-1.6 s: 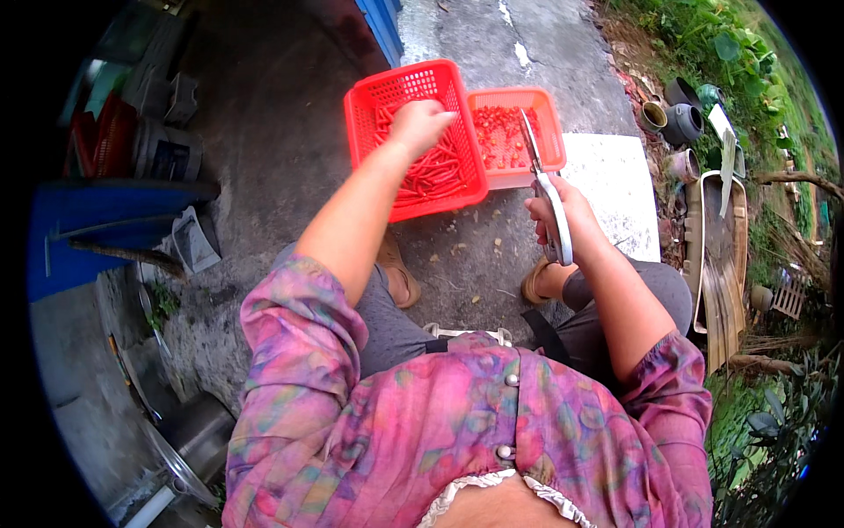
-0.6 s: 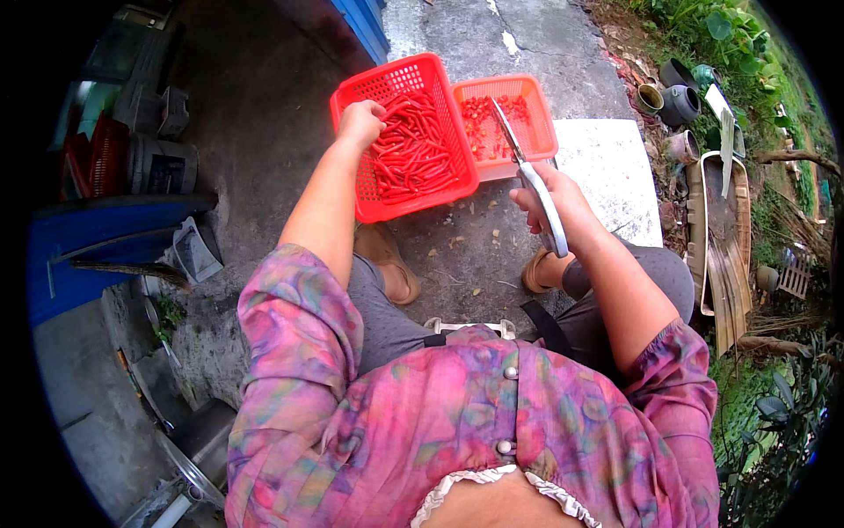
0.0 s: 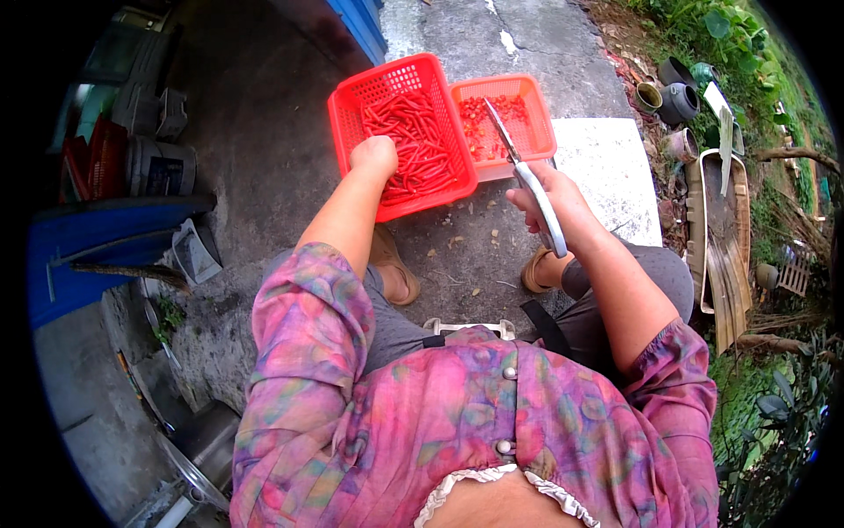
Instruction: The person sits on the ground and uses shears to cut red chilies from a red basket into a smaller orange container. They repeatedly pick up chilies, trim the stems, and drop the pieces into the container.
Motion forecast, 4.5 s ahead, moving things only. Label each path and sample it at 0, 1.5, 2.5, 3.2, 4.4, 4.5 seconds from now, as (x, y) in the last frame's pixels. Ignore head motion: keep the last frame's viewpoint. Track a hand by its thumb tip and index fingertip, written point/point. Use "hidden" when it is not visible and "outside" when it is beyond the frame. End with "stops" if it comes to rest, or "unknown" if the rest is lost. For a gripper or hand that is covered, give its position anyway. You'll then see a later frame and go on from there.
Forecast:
gray-handled shears: (521, 169) (527, 142) (517, 148) (508, 171) (522, 167) (519, 168)
small bunch of red chilies: hidden (495, 177) (494, 196) (462, 128) (472, 126) (472, 126)
left hand: (385, 151)/(383, 151) (483, 204)/(495, 203) (493, 191)/(500, 199) (451, 134)/(454, 144) (462, 132)/(464, 138) (462, 131)/(464, 137)
right hand: (509, 197)/(512, 179) (509, 177)/(505, 141) (502, 180)/(503, 159) (489, 195)/(493, 169) (507, 198)/(511, 179) (507, 198)/(511, 177)

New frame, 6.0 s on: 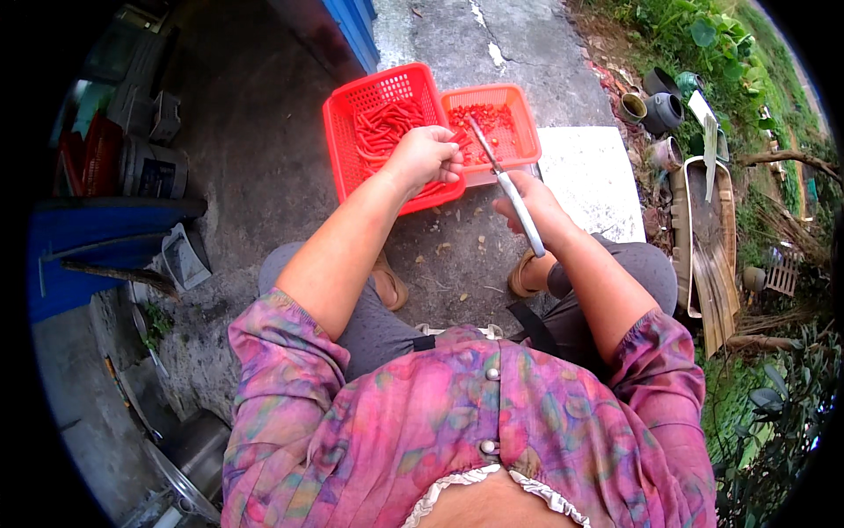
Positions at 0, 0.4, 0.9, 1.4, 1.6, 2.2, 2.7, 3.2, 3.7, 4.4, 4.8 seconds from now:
gray-handled shears: (502, 178) (498, 180) (497, 180) (502, 182) (498, 181) (496, 181) (508, 175) (503, 177) (505, 178) (518, 169) (513, 167)
small bunch of red chilies: (460, 140) (466, 147) (470, 150) (467, 145) (471, 157) (473, 159) hidden hidden hidden hidden hidden
left hand: (457, 144)/(460, 145) (463, 147)/(466, 153) (469, 148)/(471, 155) (463, 146)/(466, 149) (472, 153)/(475, 158) (470, 148)/(471, 156) (467, 139)/(468, 152) (469, 146)/(468, 160) (472, 145)/(469, 159) (437, 125)/(434, 128) (376, 155)/(372, 155)
right hand: (495, 207)/(499, 190) (495, 210)/(499, 191) (494, 208)/(499, 186) (494, 209)/(500, 189) (492, 209)/(498, 185) (493, 210)/(496, 183) (498, 203)/(502, 188) (496, 207)/(499, 187) (495, 207)/(499, 189) (502, 191)/(507, 181) (498, 190)/(504, 183)

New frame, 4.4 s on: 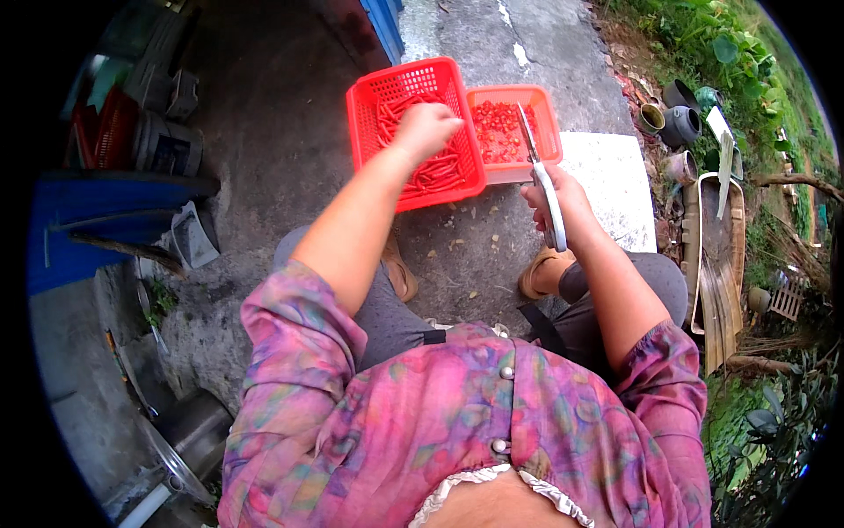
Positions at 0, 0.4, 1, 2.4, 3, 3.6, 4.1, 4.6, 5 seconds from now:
gray-handled shears: (539, 170) (534, 168) (529, 171) (513, 178) (518, 178) (521, 175) (528, 174) (520, 178) (521, 178)
small bunch of red chilies: hidden hidden hidden (478, 144) (485, 143) (491, 140) stops
left hand: (459, 120)/(456, 123) (395, 147)/(390, 146) (420, 139)/(414, 136) (476, 147)/(474, 162) (478, 138)/(478, 152) (484, 141)/(488, 152) (479, 135)/(481, 144) (489, 139)/(488, 151) (487, 129)/(489, 142)
right hand: (522, 191)/(527, 181) (519, 190)/(525, 183) (516, 196)/(521, 181) (503, 206)/(508, 180) (513, 208)/(513, 185) (516, 206)/(514, 178) stops

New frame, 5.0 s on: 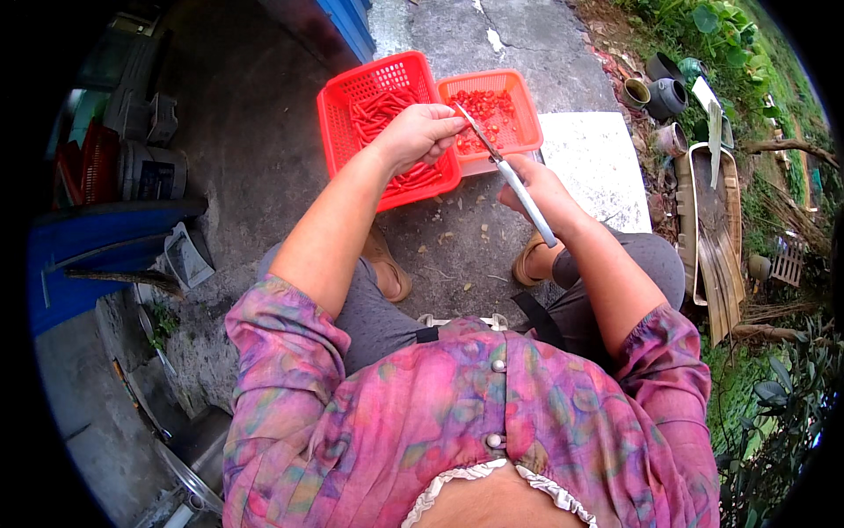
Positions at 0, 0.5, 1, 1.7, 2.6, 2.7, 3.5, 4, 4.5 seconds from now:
gray-handled shears: (501, 166) (503, 165) (503, 166) (503, 167) (501, 168) (502, 168) (507, 165) (561, 154) (570, 145)
left hand: (462, 120)/(465, 133) (464, 126)/(464, 138) (467, 134)/(469, 142) (472, 136)/(472, 146) (467, 133)/(462, 148) (467, 131)/(462, 146) (465, 130)/(465, 142) (446, 109)/(448, 120) (422, 100)/(425, 111)
right hand: (502, 194)/(499, 171) (505, 195)/(502, 171) (504, 196)/(502, 169) (503, 196)/(501, 170) (503, 200)/(504, 179) (503, 200)/(503, 182) (506, 195)/(507, 181) (547, 164)/(549, 154) (551, 159)/(561, 158)

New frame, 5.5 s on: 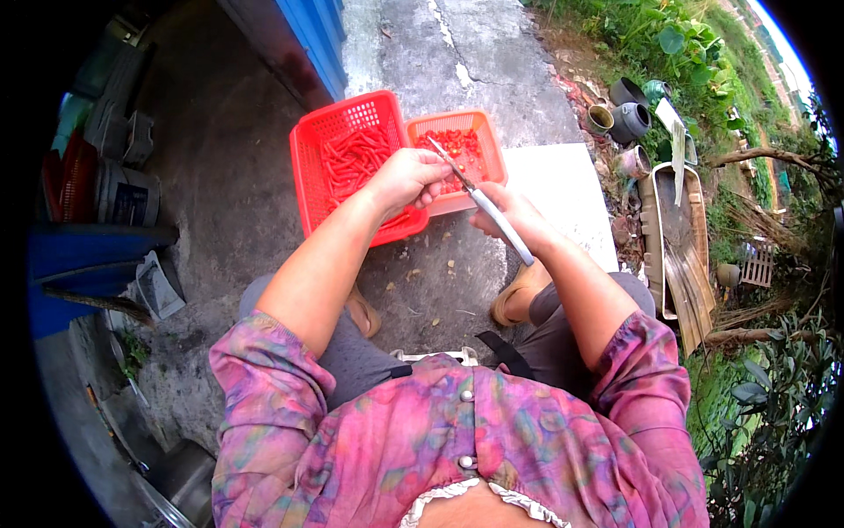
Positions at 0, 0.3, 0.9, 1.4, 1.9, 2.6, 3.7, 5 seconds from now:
left hand: (448, 165)/(448, 179) (436, 156)/(435, 172) (444, 165)/(443, 180) (449, 165)/(448, 180) (443, 151)/(435, 170) (382, 201)/(380, 198) (375, 200)/(376, 200) (350, 180)/(355, 168)

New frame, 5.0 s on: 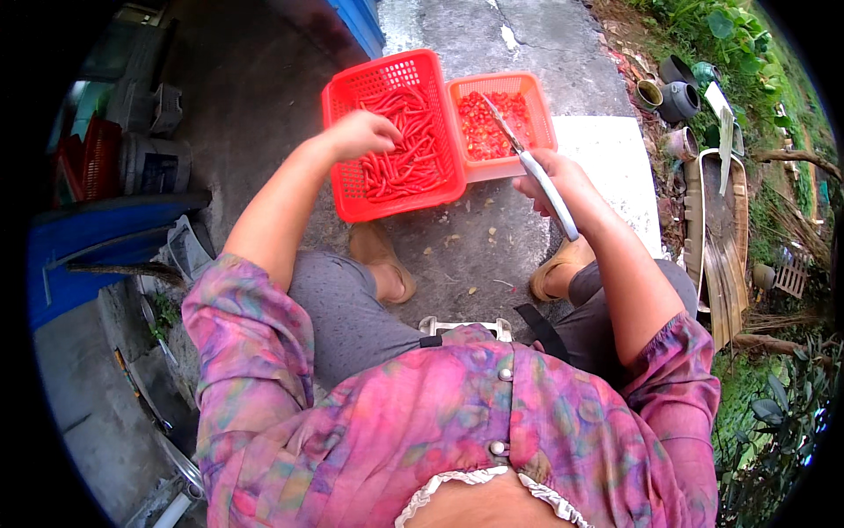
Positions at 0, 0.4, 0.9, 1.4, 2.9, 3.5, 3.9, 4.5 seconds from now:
red plastic basket: (394, 135) (395, 133) (328, 112) (376, 139) (389, 134) stops
left hand: (387, 142)/(392, 129) (353, 153)/(361, 147) (284, 154)/(287, 131) (329, 159)/(337, 147) (409, 165)/(419, 148) (414, 138)/(425, 131) (410, 135)/(417, 132) (402, 24)/(408, 3)
right hand: (515, 183)/(525, 177) (519, 179)/(526, 171) (518, 173)/(526, 168) (523, 172)/(527, 160) (516, 181)/(523, 169) (521, 183)/(528, 173) (528, 185)/(531, 166) (525, 189)/(531, 176)

